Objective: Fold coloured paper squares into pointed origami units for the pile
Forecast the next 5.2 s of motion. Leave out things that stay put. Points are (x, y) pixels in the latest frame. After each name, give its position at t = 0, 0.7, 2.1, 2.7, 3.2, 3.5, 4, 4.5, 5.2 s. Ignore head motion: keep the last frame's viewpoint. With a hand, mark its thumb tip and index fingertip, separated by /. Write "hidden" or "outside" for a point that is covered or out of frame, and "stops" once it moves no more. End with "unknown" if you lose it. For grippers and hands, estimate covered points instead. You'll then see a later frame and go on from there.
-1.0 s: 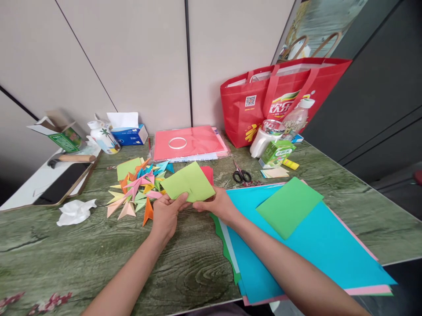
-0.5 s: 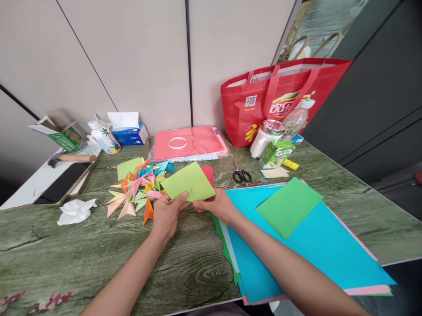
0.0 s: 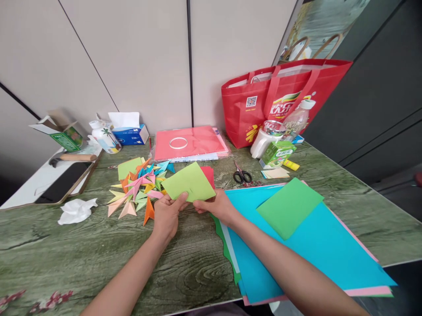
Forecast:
light green paper square: (189, 183) (192, 187) (188, 186) (194, 190) (195, 186) (196, 185) (200, 178) (193, 182) (196, 179)
left hand: (189, 194)/(185, 187) (192, 198)/(190, 192) (191, 196)/(189, 190) (195, 200)/(192, 193) (198, 206)/(193, 194) (191, 201)/(184, 189) (191, 195)/(188, 196) (189, 194)/(187, 183) (193, 198)/(192, 186)
right hand: (194, 204)/(194, 200) (191, 203)/(195, 197) (200, 198)/(198, 200) (199, 205)/(195, 202) (201, 204)/(196, 196) (202, 202)/(197, 195) (204, 194)/(201, 187) (202, 208)/(189, 188) (199, 194)/(201, 190)

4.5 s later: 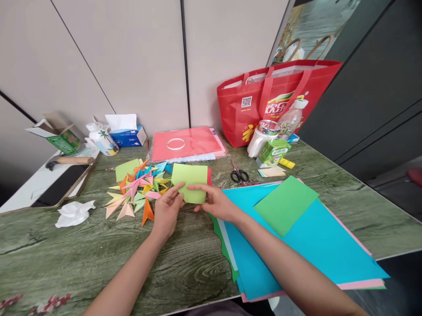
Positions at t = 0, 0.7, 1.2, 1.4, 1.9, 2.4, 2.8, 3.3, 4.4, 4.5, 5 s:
left hand: (186, 194)/(185, 183) (190, 198)/(190, 186) (196, 201)/(193, 189) (196, 202)/(193, 190) (196, 202)/(193, 188) (196, 203)/(192, 186) (196, 202)/(192, 186) (195, 200)/(194, 188) (193, 199)/(191, 191) (192, 199)/(191, 190) (194, 201)/(194, 193)
right hand: (199, 207)/(186, 188) (196, 194)/(199, 190) (198, 193)/(201, 189) (198, 193)/(197, 191) (197, 195)/(196, 191) (197, 195)/(194, 190) (198, 195)/(195, 189) (198, 195)/(195, 190) (200, 193)/(198, 177) (201, 192)/(201, 172) (196, 199)/(203, 174)

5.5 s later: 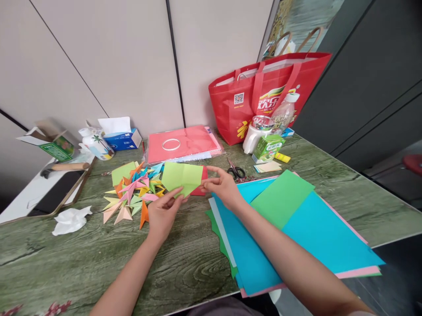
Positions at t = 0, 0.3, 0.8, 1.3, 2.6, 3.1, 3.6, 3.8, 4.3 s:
light green paper square: (183, 177) (187, 179) (183, 178) (190, 182) (187, 184) (189, 183) stops
left hand: (186, 198)/(184, 188) (188, 199)/(186, 190) (186, 199)/(183, 188) (190, 203)/(187, 192) (180, 193)/(177, 181) (184, 196)/(183, 183) (190, 200)/(186, 185) stops
right hand: (203, 185)/(206, 169) (197, 195)/(201, 173) (207, 179)/(213, 165) (192, 198)/(194, 185) (196, 194)/(187, 192) (191, 196)/(194, 195) (193, 192)/(199, 189) stops

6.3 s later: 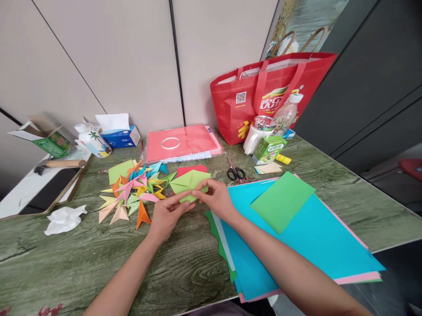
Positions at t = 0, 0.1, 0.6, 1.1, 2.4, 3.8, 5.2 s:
left hand: (191, 205)/(190, 191) (190, 204)/(189, 190) (189, 203)/(189, 192) (188, 202)/(187, 193) (179, 193)/(174, 175) (188, 201)/(184, 186) (187, 201)/(182, 185)
right hand: (193, 193)/(198, 193) (191, 196)/(196, 192) (196, 197)/(200, 178) (198, 196)/(201, 176) (201, 185)/(197, 181) (191, 194)/(198, 192) (193, 192)/(197, 189)

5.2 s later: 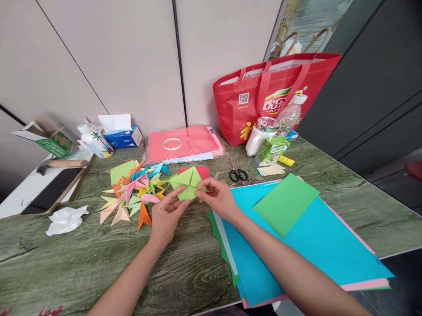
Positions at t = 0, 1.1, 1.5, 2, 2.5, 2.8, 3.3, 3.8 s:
light green paper square: (187, 183) (190, 183) (188, 184) (188, 184) (186, 184) (189, 186) (186, 185) (195, 191)
left hand: (190, 202)/(184, 187) (192, 205)/(189, 187) (193, 205)/(189, 188) (192, 205)/(190, 191) (191, 204)/(191, 192) (192, 204)/(192, 194) (188, 203)/(188, 192) (195, 207)/(192, 205)
right hand: (196, 194)/(199, 191) (199, 190)/(194, 188) (198, 193)/(193, 189) (198, 193)/(195, 190) (196, 195)/(197, 191) (195, 202)/(198, 187) (202, 191)/(206, 179) (197, 193)/(196, 190)

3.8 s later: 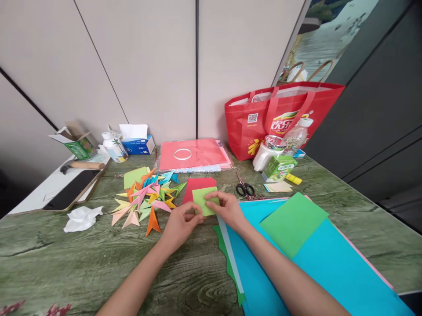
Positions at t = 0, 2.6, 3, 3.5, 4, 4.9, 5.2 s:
light green paper square: (205, 201) (201, 217) (201, 221) (203, 224) (199, 216) (198, 209) (208, 206)
left hand: (204, 216)/(201, 214) (197, 204)/(199, 214) (200, 206)/(196, 221) (200, 206)/(195, 221) (193, 202)/(193, 214) (190, 199)/(195, 203) (204, 209)/(207, 207)
right hand: (207, 203)/(205, 200) (205, 203)/(205, 201) (203, 208)/(203, 210) (207, 207)/(205, 211) (206, 203)/(206, 205) (204, 208)/(204, 201) (211, 198)/(213, 188)

